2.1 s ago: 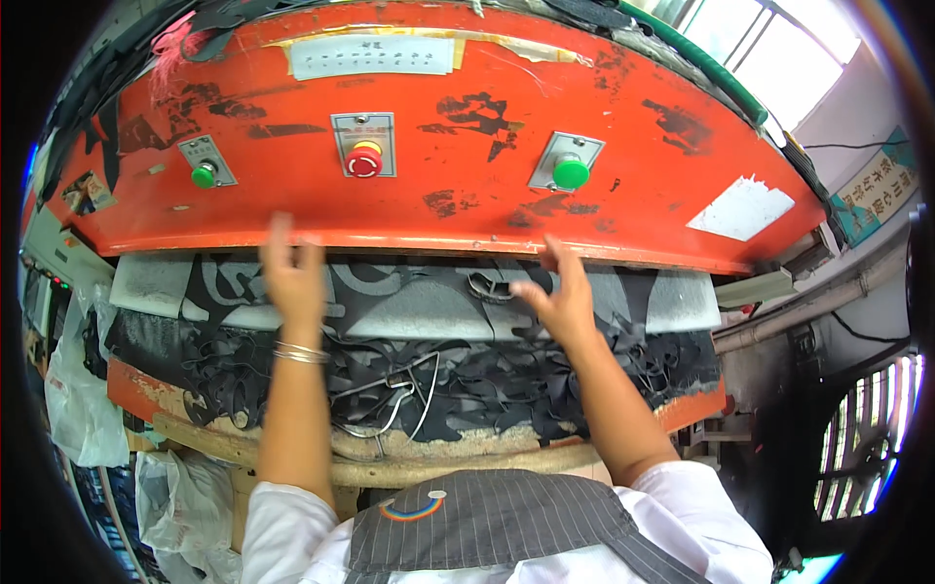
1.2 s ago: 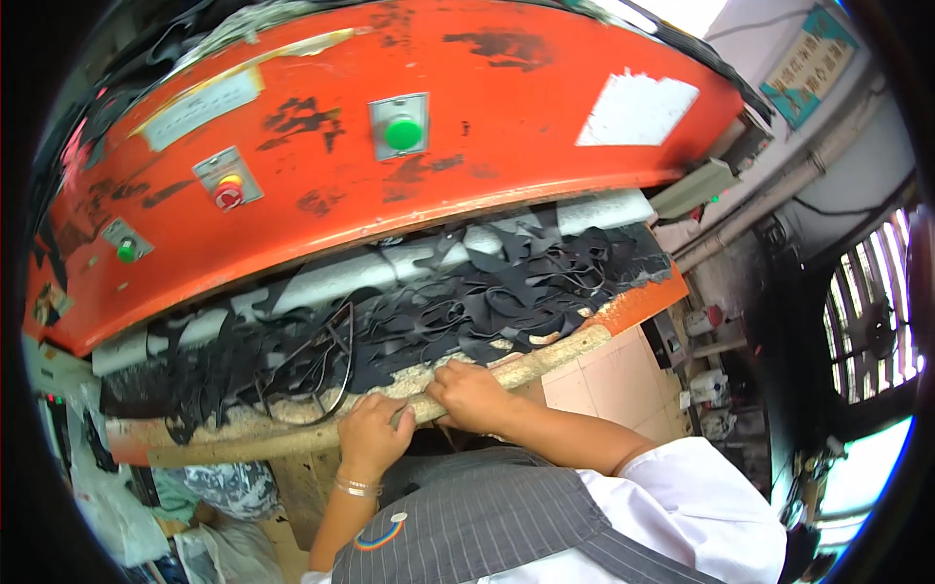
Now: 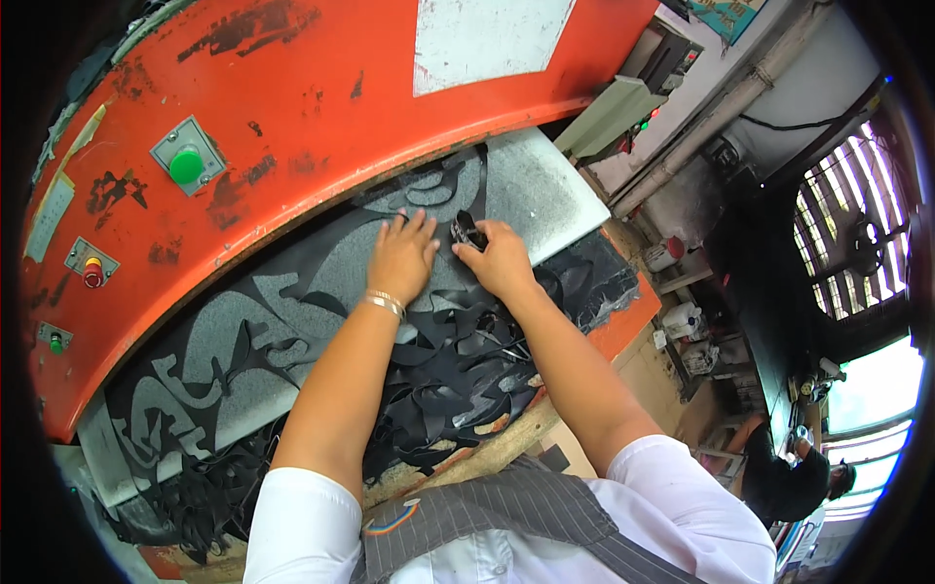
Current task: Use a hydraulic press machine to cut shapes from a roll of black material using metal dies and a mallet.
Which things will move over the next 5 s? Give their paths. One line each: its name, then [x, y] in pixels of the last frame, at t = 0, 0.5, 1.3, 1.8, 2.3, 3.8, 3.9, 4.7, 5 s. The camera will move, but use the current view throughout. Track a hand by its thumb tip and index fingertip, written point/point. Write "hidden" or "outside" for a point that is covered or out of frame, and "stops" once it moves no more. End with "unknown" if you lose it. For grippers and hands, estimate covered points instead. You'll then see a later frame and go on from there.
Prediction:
small metal cutting die: [467, 232] [454, 233] [463, 248] [453, 252] [449, 275] [464, 235] [463, 233] [443, 215] [437, 215]
left hand: [434, 245]/[428, 219] [416, 212]/[391, 186] [420, 217]/[402, 192] [389, 300]/[374, 255] [140, 437]/[124, 428] [390, 507]/[380, 503] [389, 509]/[378, 504] [393, 508]/[384, 501] [393, 505]/[384, 498]
right hand: [455, 249]/[473, 229] [461, 265]/[466, 216] [455, 266]/[472, 226] [466, 287]/[461, 242] [365, 329]/[386, 258] [451, 236]/[461, 222] [454, 232]/[455, 225] [452, 233]/[449, 198] [448, 237]/[446, 205]

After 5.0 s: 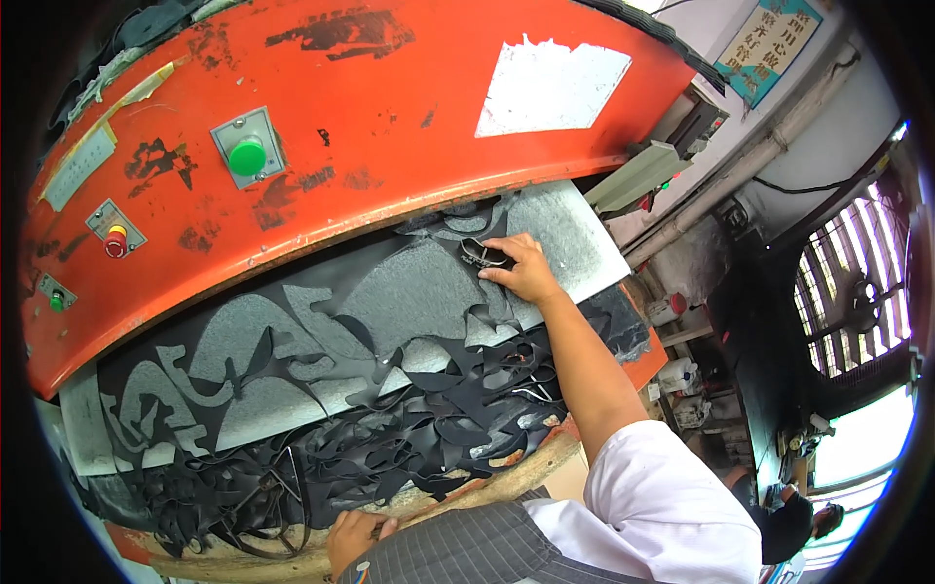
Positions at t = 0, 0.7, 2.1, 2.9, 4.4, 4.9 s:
small metal cutting die: [482, 255] [480, 299] [505, 262] [118, 480] hidden hidden
left hand: [395, 526]/[385, 518] [73, 372]/[56, 388] [436, 566]/[424, 554] [141, 472]/[116, 455] [195, 552]/[198, 548] [207, 573]/[204, 572]
right hand: [484, 278]/[487, 247] [222, 268]/[250, 232] [500, 266]/[524, 252] [147, 472]/[133, 450] [122, 354]/[145, 296] [114, 466]/[115, 444]

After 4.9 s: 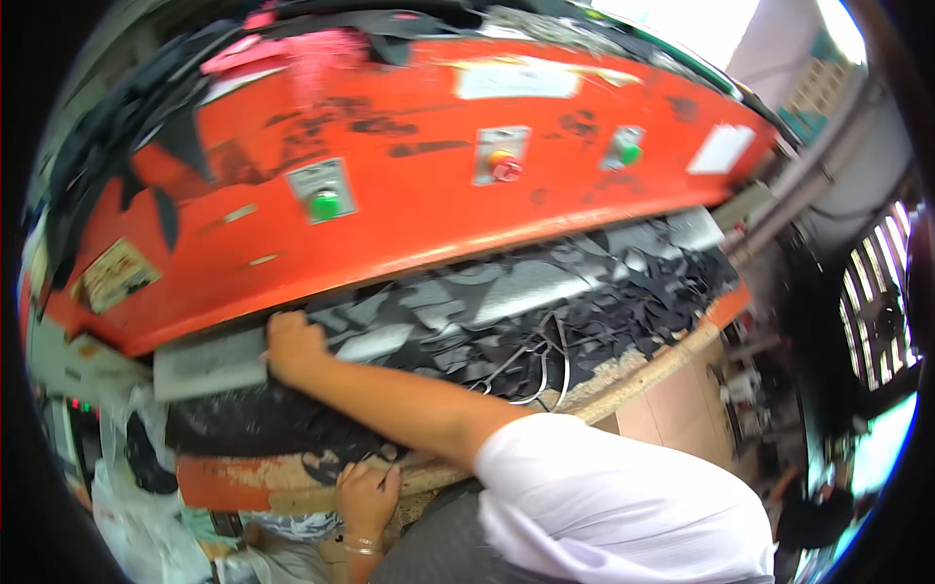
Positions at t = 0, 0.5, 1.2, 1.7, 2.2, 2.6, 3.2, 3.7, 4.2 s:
large curved metal cutting die: [529, 368] [529, 368] [529, 368] [529, 368] [529, 368] [531, 409] [546, 431] [432, 267] [432, 268]
black material sheet: [475, 292] [475, 292] [486, 236] [509, 236] [508, 254] [503, 263] stops
left hand: [398, 475]/[389, 477] [360, 429]/[340, 403] [400, 294]/[384, 274] [467, 353]/[444, 363] [461, 402]/[446, 402] [358, 306]/[344, 316] [363, 306]/[353, 285] [365, 309]/[351, 281] [354, 279]/[342, 247]
right hand: [268, 355]/[280, 327] [284, 364]/[283, 341] [588, 223]/[598, 207] [639, 249]/[637, 239] [705, 273]/[709, 248] [579, 422]/[561, 399] [627, 469]/[597, 412] [440, 318]/[436, 278] [459, 300]/[467, 264]

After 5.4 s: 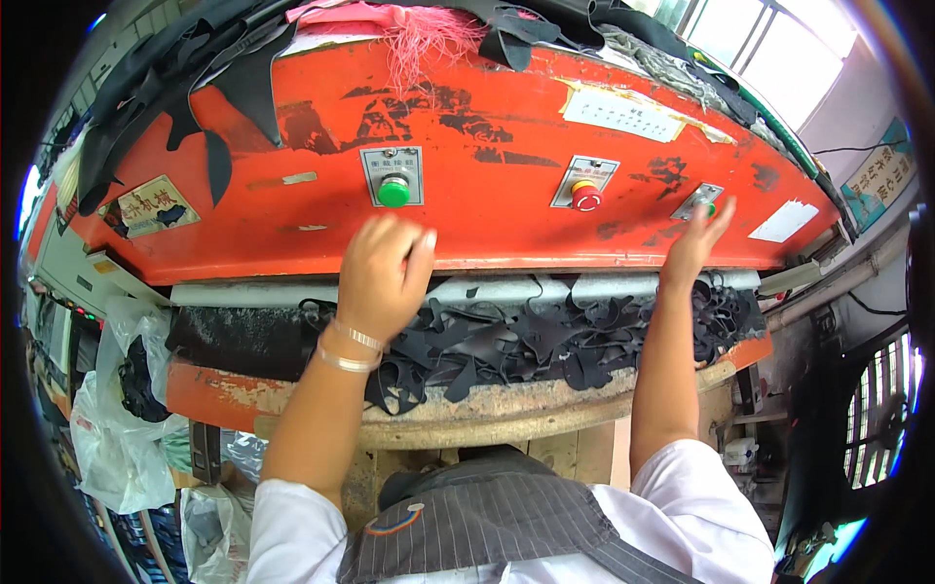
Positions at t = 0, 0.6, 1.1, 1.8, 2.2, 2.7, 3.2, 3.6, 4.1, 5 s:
large curved metal cutting die: hidden hidden [446, 255] [492, 232] [486, 235] [495, 236] [496, 242] hidden hidden [495, 242]
left hand: [429, 239]/[416, 252] [421, 432]/[413, 429] [423, 336]/[414, 309] [423, 272]/[416, 248] [412, 260]/[413, 249] [415, 257]/[413, 250] [415, 259]/[413, 251] [423, 223]/[419, 224] [447, 447]/[442, 442] [453, 231]/[443, 216]
right hand: [704, 205]/[723, 194] [490, 446]/[487, 422] [401, 289]/[397, 283] [536, 226]/[541, 224] [536, 246]/[544, 220] [549, 270]/[554, 239] [548, 277]/[555, 244] [729, 214]/[745, 212] [494, 462]/[492, 418] [446, 417]/[441, 392]

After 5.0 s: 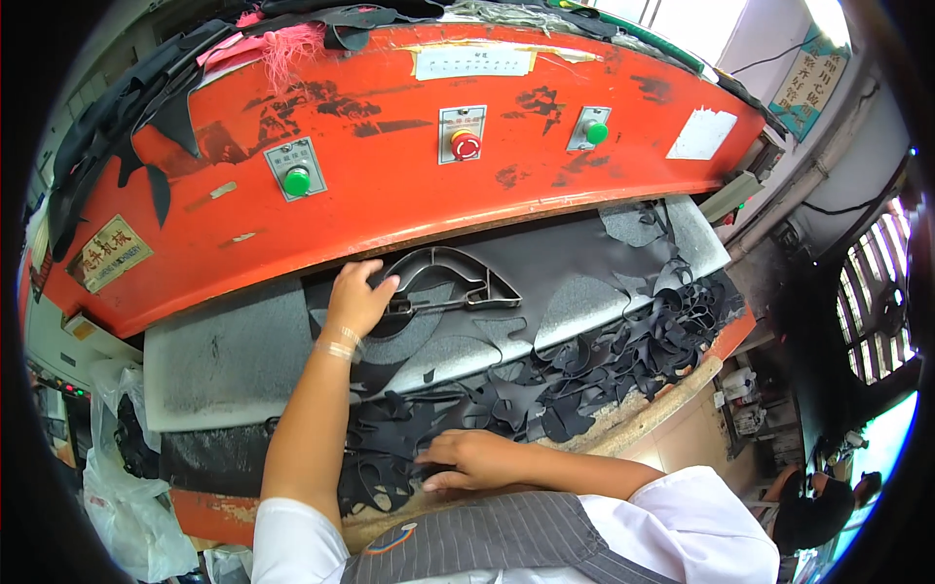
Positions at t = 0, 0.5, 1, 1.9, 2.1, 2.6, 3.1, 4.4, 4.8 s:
large curved metal cutting die: [443, 283] [460, 292] [527, 264] [530, 254] [538, 256] [540, 261] hidden [519, 269] [551, 211]
left hand: [392, 284]/[379, 269] [398, 301]/[408, 280] [515, 387]/[502, 372] [509, 307]/[500, 291] [511, 306]/[502, 290] [500, 304]/[484, 289] [308, 223]/[303, 256] [540, 322]/[530, 305] [531, 319]/[522, 299]
right hand: [433, 491]/[423, 462] [439, 376]/[439, 357] [513, 354]/[517, 267] [569, 287]/[567, 256] [569, 285]/[575, 263] [574, 285]/[578, 239] [641, 167]/[649, 166] [491, 278]/[492, 276] [591, 165]/[591, 161]

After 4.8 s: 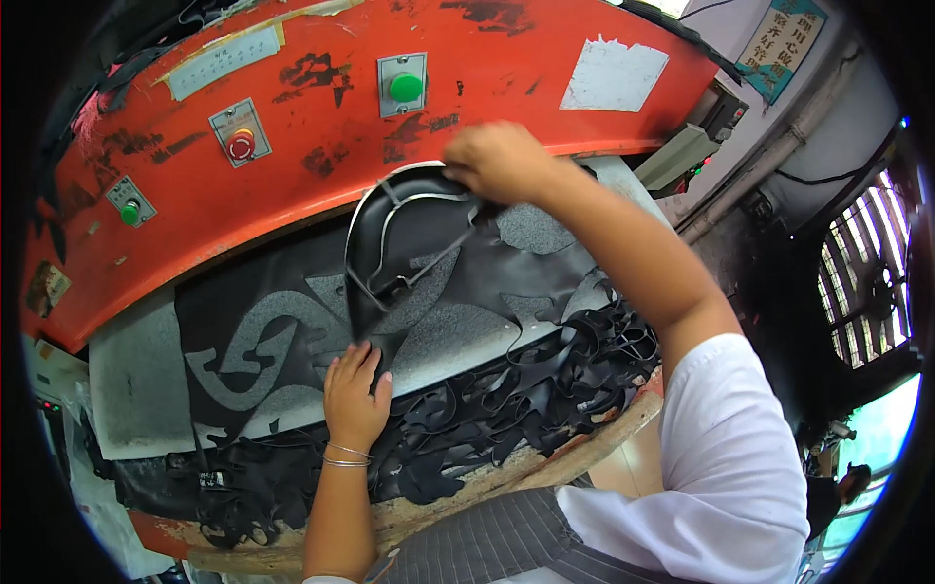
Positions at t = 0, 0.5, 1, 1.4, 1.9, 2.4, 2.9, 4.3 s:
large curved metal cutting die: [409, 241] [442, 257] [446, 247] [446, 246] [446, 247] [456, 258] hidden [421, 247]
left hand: [386, 379]/[376, 355] [362, 298]/[353, 278] [356, 275]/[348, 271] [349, 275]/[343, 273] [352, 277]/[345, 273] [358, 291]/[349, 277] [120, 369]/[138, 389] [394, 322]/[381, 293]
right hand: [452, 176]/[457, 168] [489, 241]/[494, 243] [515, 294]/[521, 256] [513, 290]/[521, 254] [517, 290]/[524, 253] [519, 298]/[527, 257] [487, 244]/[520, 228] [465, 282]/[483, 240]

